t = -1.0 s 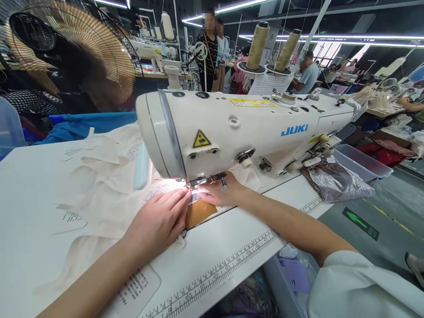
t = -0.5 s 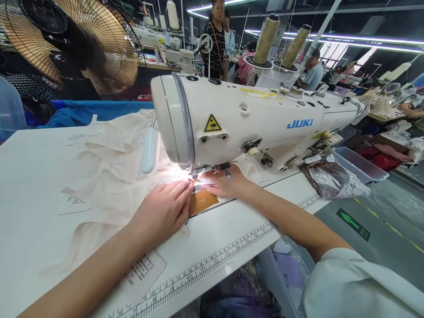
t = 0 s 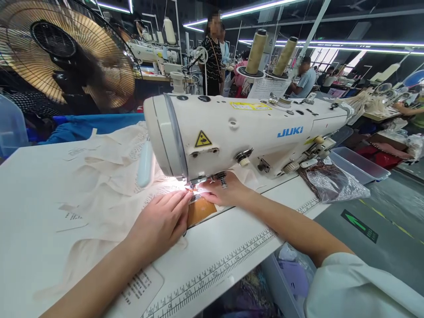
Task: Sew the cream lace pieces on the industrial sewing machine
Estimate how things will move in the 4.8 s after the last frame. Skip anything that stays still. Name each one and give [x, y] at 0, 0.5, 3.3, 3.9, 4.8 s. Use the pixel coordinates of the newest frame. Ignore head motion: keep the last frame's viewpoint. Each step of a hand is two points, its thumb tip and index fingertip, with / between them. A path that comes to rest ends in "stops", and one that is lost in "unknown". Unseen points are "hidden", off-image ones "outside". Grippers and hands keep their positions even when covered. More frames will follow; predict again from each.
cream lace bra: [169, 186] [172, 186] [121, 163] [121, 163] hidden
cream lace bra: hidden hidden hidden [196, 211] [177, 183]

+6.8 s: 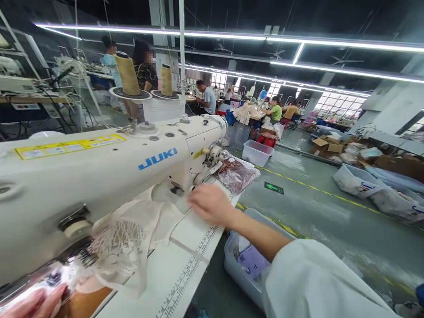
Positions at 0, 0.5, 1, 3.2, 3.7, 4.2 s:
cream lace bra: hidden hidden [66, 275] outside stops
right hand: [187, 204]/[184, 203] [224, 170]/[224, 171] [202, 201]/[203, 203] [64, 268]/[75, 280] [63, 267]/[76, 276] unknown

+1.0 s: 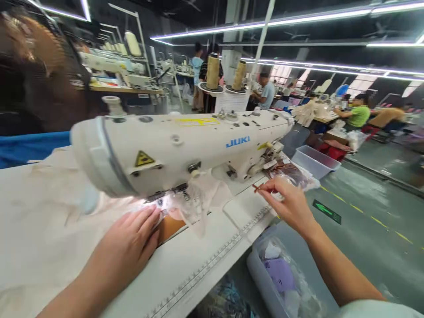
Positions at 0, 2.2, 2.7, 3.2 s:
cream lace bra: [164, 203] [127, 210] stops
right hand: [256, 188]/[256, 190] [164, 199]/[167, 208] [165, 197]/[168, 206] unknown

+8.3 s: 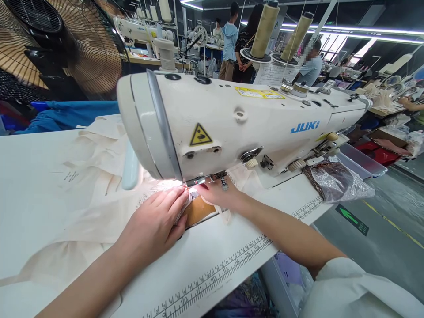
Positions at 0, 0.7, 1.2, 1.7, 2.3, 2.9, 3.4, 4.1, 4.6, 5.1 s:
cream lace bra: [166, 185] [167, 185] [167, 185] [166, 184] [166, 185] [166, 185] [165, 185] [178, 186] [161, 188] [154, 182]
left hand: [184, 213]/[190, 196] [184, 212]/[190, 196] [183, 211]/[190, 196] [184, 211]/[190, 197] [184, 210]/[189, 195] [185, 210]/[189, 195] [184, 211]/[189, 195] [185, 212]/[193, 195] [182, 207]/[187, 191] [175, 205]/[181, 190]

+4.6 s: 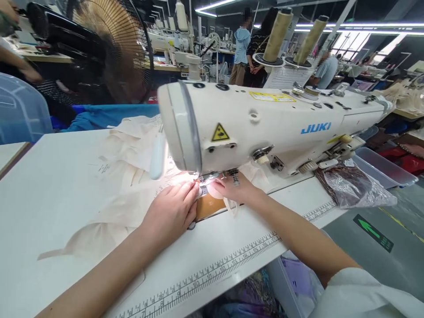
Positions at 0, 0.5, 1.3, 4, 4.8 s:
cream lace bra: [180, 179] [174, 174] [181, 176] [140, 143] [140, 143]
cream lace bra: hidden hidden hidden [195, 254] [183, 177]
right hand: [213, 179]/[209, 180] [213, 176]/[211, 185] [214, 178]/[209, 182] [216, 208]/[227, 201] [220, 184]/[210, 186]

